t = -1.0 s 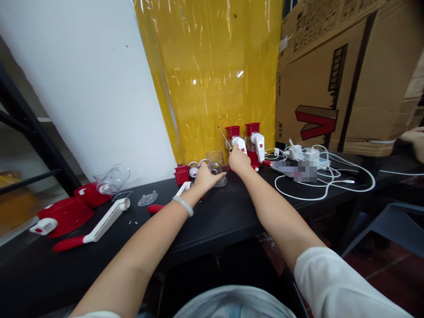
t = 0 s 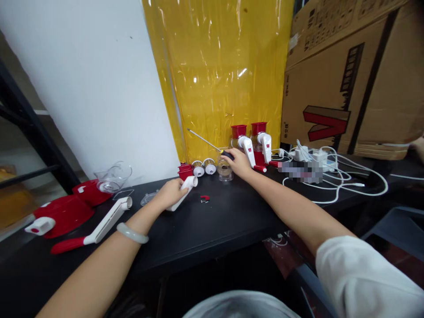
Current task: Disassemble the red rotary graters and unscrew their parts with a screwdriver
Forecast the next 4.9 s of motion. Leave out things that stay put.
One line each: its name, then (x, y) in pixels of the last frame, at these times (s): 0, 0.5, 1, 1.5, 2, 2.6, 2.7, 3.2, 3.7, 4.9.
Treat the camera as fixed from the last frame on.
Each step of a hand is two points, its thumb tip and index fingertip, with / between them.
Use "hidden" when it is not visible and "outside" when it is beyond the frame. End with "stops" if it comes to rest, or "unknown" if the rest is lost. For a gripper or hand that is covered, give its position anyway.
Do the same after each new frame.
black and yellow screwdriver: (216, 148) (217, 164) (214, 166) stops
white crank handle with red grip: (180, 194) (160, 180) (165, 192) (167, 195) (166, 197) (165, 200) stops
left hand: (188, 190)/(184, 189) (171, 174)/(161, 166) (178, 178)/(172, 171) (178, 181)/(173, 172) (177, 183)/(175, 175) (180, 184)/(177, 175) stops
right hand: (222, 157)/(223, 155) (231, 158)/(237, 167) (229, 159)/(235, 167) (228, 159)/(234, 165) (227, 160)/(231, 162) (236, 150)/(238, 153) (235, 150)/(239, 149) (241, 144)/(238, 147) (234, 150)/(234, 157) (235, 153)/(233, 153)

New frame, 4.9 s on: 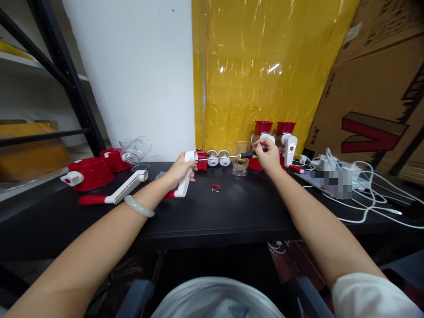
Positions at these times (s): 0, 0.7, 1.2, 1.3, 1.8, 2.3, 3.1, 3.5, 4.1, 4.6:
black and yellow screwdriver: (232, 156) (231, 160) (230, 162) (231, 163) (230, 161) (230, 160) (229, 163) (229, 165) (229, 161) (229, 161)
right hand: (257, 146)/(254, 146) (253, 149)/(252, 149) (246, 155)/(249, 168) (247, 157)/(249, 169) (249, 152)/(249, 163) (250, 150)/(251, 159) (244, 156)/(247, 165) (242, 159)/(247, 174) (244, 155)/(248, 164) (245, 154)/(249, 162)

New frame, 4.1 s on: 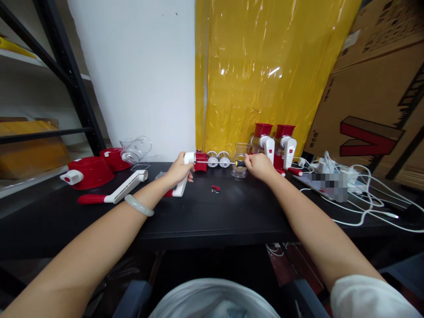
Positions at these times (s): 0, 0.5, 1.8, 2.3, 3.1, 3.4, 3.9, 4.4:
right hand: (244, 157)/(247, 166) (245, 156)/(249, 163) (244, 157)/(247, 166) (245, 158)/(248, 164) (242, 162)/(246, 175) (244, 160)/(248, 174) (245, 156)/(247, 167) (246, 155)/(248, 164)

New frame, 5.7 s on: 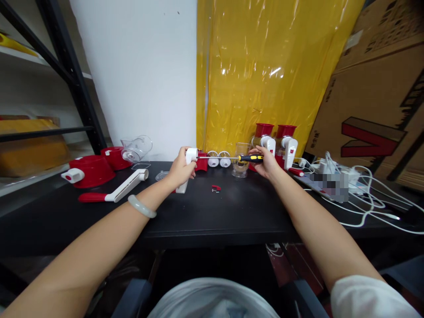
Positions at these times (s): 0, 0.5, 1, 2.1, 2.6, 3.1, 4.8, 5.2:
right hand: (257, 144)/(255, 152) (249, 149)/(249, 159) (251, 151)/(251, 158) (249, 160)/(251, 168) (254, 151)/(257, 161) (254, 151)/(257, 159) (254, 149)/(257, 154) (258, 140)/(252, 152)

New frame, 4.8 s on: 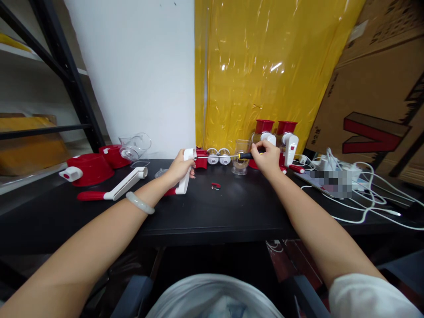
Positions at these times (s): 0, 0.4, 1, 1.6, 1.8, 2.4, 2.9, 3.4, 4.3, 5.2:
right hand: (254, 146)/(257, 151) (258, 137)/(251, 149) (247, 146)/(251, 154) (246, 149)/(247, 153) (245, 150)/(246, 153) (245, 152)/(247, 152) (247, 145)/(246, 156) (244, 150)/(247, 157) (244, 152)/(247, 152) (250, 148)/(252, 148)

